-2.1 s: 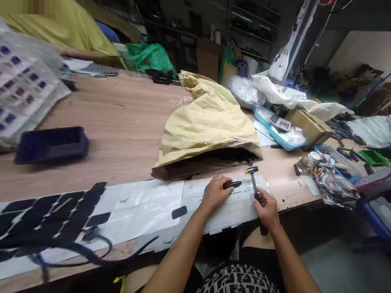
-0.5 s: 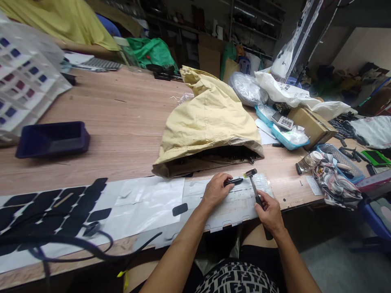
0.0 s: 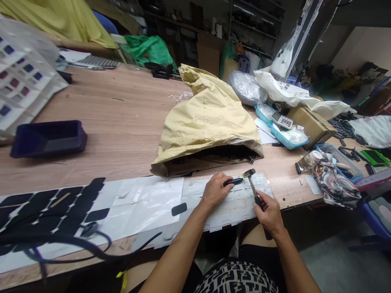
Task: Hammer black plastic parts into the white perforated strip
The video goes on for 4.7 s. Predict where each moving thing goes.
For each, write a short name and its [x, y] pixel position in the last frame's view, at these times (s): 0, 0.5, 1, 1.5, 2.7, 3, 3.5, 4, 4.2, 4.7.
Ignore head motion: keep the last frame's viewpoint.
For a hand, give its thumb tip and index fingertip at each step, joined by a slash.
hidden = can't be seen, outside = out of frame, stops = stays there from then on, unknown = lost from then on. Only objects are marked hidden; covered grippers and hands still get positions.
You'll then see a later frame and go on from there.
small mallet with black handle: [257, 198] [255, 198] [255, 200] [249, 202] [256, 193] [256, 192] [256, 193] [256, 193] [256, 193] [256, 197]
left hand: [232, 184]/[234, 179] [234, 184]/[235, 181] [234, 184]/[235, 183] [233, 184]/[235, 183] [217, 248]/[219, 242] [234, 215]/[235, 212] [204, 155]/[199, 158] [231, 187]/[230, 184] stops
right hand: [256, 204]/[254, 190] [256, 205]/[253, 190] [257, 207]/[252, 192] [253, 210]/[246, 195] [254, 197]/[253, 186] stops

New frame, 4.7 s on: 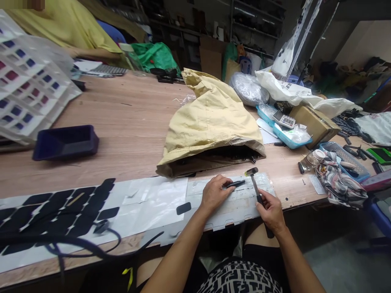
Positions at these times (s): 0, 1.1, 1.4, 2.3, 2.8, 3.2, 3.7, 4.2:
small mallet with black handle: [258, 197] [252, 200] [247, 203] [253, 193] stops
slim black plastic part: [235, 184] [233, 184] [232, 183] [227, 250] hidden hidden hidden hidden
left hand: [233, 186]/[233, 183] [232, 186]/[233, 184] [232, 186]/[233, 183] [224, 256]/[226, 252] [239, 201]/[239, 199] [228, 154]/[225, 156] [232, 184]/[231, 182] [232, 184]/[233, 182]
right hand: [257, 202]/[256, 188] [254, 208]/[249, 194] [250, 210]/[244, 196] [252, 199]/[251, 185] [252, 199]/[251, 186] [253, 199]/[251, 186] [253, 199]/[252, 186] [254, 202]/[252, 188]

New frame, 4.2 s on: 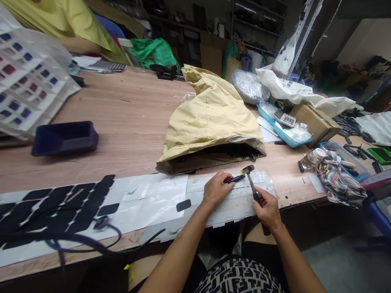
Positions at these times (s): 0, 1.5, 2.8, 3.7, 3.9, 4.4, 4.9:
left hand: [232, 182]/[233, 180] [234, 186]/[233, 183] [250, 159]/[255, 157] [234, 183]/[235, 180] stops
right hand: [254, 200]/[252, 186] [252, 199]/[252, 186] [258, 197]/[260, 186] [253, 198]/[253, 186] [253, 201]/[252, 188] [252, 206]/[247, 191] [250, 201]/[248, 187]

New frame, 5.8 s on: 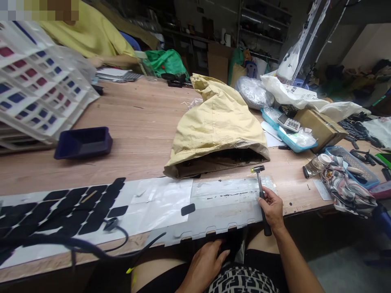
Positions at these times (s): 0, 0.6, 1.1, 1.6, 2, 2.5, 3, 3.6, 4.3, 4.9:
small mallet with black handle: [261, 195] [260, 195] [261, 195] [263, 195] [263, 202] [256, 206] [256, 204] [264, 195] stops
slim black plastic part: hidden hidden hidden [240, 187] [239, 186] [237, 186] [238, 186] [239, 241] hidden hidden
left hand: [225, 252]/[226, 245] [199, 165]/[192, 168] [205, 167]/[198, 171] [240, 188]/[239, 187] [239, 189]/[239, 186] [238, 189]/[239, 186] [238, 189]/[240, 186] [239, 244]/[239, 240] [250, 232]/[250, 231] [250, 162]/[246, 164]
right hand: [258, 198]/[259, 187] [258, 198]/[257, 187] [258, 198]/[257, 187] [259, 198]/[259, 187] [261, 207]/[260, 194] [259, 214]/[254, 199] [257, 212]/[253, 197] [262, 199]/[262, 187] stops

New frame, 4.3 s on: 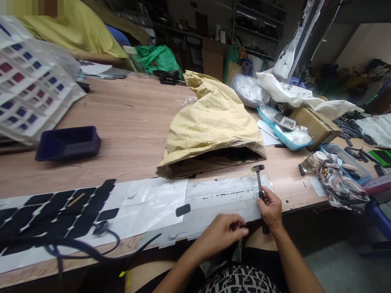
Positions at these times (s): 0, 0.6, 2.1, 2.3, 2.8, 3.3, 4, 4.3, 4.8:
small mallet with black handle: [261, 194] [261, 194] [254, 202] [253, 203] [253, 197] stops
left hand: [247, 230]/[247, 229] [246, 161]/[242, 163] [236, 187]/[237, 183] [236, 186]/[238, 183] [236, 186]/[237, 183] [237, 187]/[238, 184] [230, 256]/[234, 241] [222, 180]/[219, 177] [207, 156]/[200, 160]
right hand: [259, 198]/[260, 186] [259, 198]/[259, 187] [255, 211]/[251, 194] [254, 210]/[250, 195] [253, 205]/[251, 191] [255, 198]/[255, 187] stops

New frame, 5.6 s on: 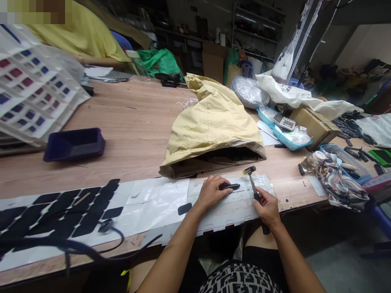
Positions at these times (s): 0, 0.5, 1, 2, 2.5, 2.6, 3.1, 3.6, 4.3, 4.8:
small mallet with black handle: [256, 195] [252, 202] [245, 204] [250, 198] [250, 199] [250, 198] [250, 199] [251, 199] [251, 203] [251, 204]
left hand: [232, 189]/[230, 186] [231, 189]/[231, 186] [231, 188]/[231, 185] [224, 240]/[220, 248] [207, 174]/[204, 173] [189, 168]/[186, 169] [194, 170]/[189, 174] [232, 187]/[231, 184] stops
right hand: [255, 200]/[254, 187] [252, 210]/[249, 195] [247, 212]/[243, 199] [250, 205]/[249, 191] [250, 205]/[249, 191] [249, 206]/[248, 191] [250, 207]/[248, 192] [250, 206]/[249, 192] [251, 209]/[249, 195] [252, 211]/[247, 197]

